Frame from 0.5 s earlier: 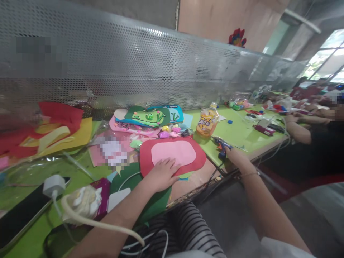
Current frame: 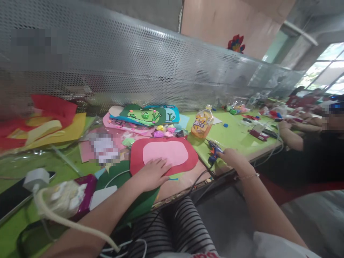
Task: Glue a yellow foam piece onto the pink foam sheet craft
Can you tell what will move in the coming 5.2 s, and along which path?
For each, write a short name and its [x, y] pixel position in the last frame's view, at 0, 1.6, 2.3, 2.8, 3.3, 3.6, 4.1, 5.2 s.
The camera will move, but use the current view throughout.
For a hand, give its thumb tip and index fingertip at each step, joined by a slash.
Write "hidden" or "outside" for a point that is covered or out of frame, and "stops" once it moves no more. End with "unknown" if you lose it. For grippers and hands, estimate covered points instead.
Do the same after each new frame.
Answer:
left hand: [169, 178]/[172, 166] [163, 166]/[158, 155] [162, 164]/[152, 154] [162, 156]/[155, 148] unknown
right hand: [217, 152]/[223, 158] [174, 143]/[163, 137] [161, 158]/[157, 150] [163, 156]/[159, 146] [163, 156]/[160, 147] [163, 156]/[160, 146] [163, 157]/[159, 148] [163, 160]/[159, 151]

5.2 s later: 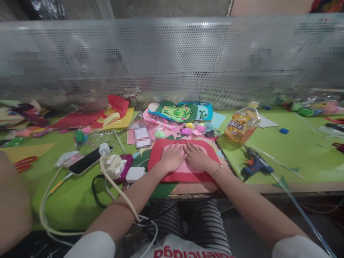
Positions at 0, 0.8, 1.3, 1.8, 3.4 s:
left hand: [186, 155]/[182, 147] [112, 204]/[127, 203] unknown

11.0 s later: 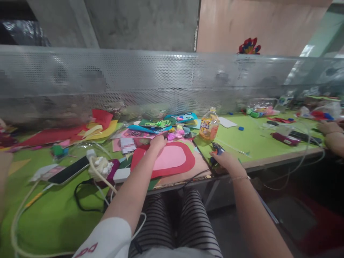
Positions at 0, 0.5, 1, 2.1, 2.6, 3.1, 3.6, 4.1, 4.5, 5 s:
blue hot glue gun: [217, 150] [224, 142] [197, 115] [189, 129] [187, 130] [181, 130] [182, 132] stops
small yellow foam piece: hidden [166, 137] [157, 131] [160, 122] [164, 137] stops
stack of green, blue and pink foam crafts: [150, 127] [150, 127] [150, 127] [153, 120] [153, 124] stops
left hand: [166, 139]/[164, 141] [169, 141]/[170, 139] [156, 130]/[156, 130] [159, 124]/[159, 123] [163, 137]/[164, 138] [165, 142]/[163, 139] [166, 140]/[163, 137] [166, 140]/[165, 137] stops
right hand: [211, 153]/[217, 160] [216, 149]/[217, 151] [191, 123]/[191, 125] [183, 133]/[184, 139] [182, 134]/[185, 135] [178, 135]/[181, 137] [178, 138]/[181, 141] [180, 137]/[180, 138] [179, 137]/[181, 139] [178, 139]/[181, 142]

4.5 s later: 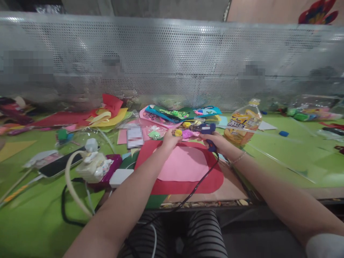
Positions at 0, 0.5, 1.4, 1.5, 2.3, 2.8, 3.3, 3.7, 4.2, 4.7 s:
right hand: [200, 136]/[201, 139] [198, 138]/[201, 143] [199, 138]/[206, 143] [199, 138]/[206, 143] [199, 138]/[206, 144] stops

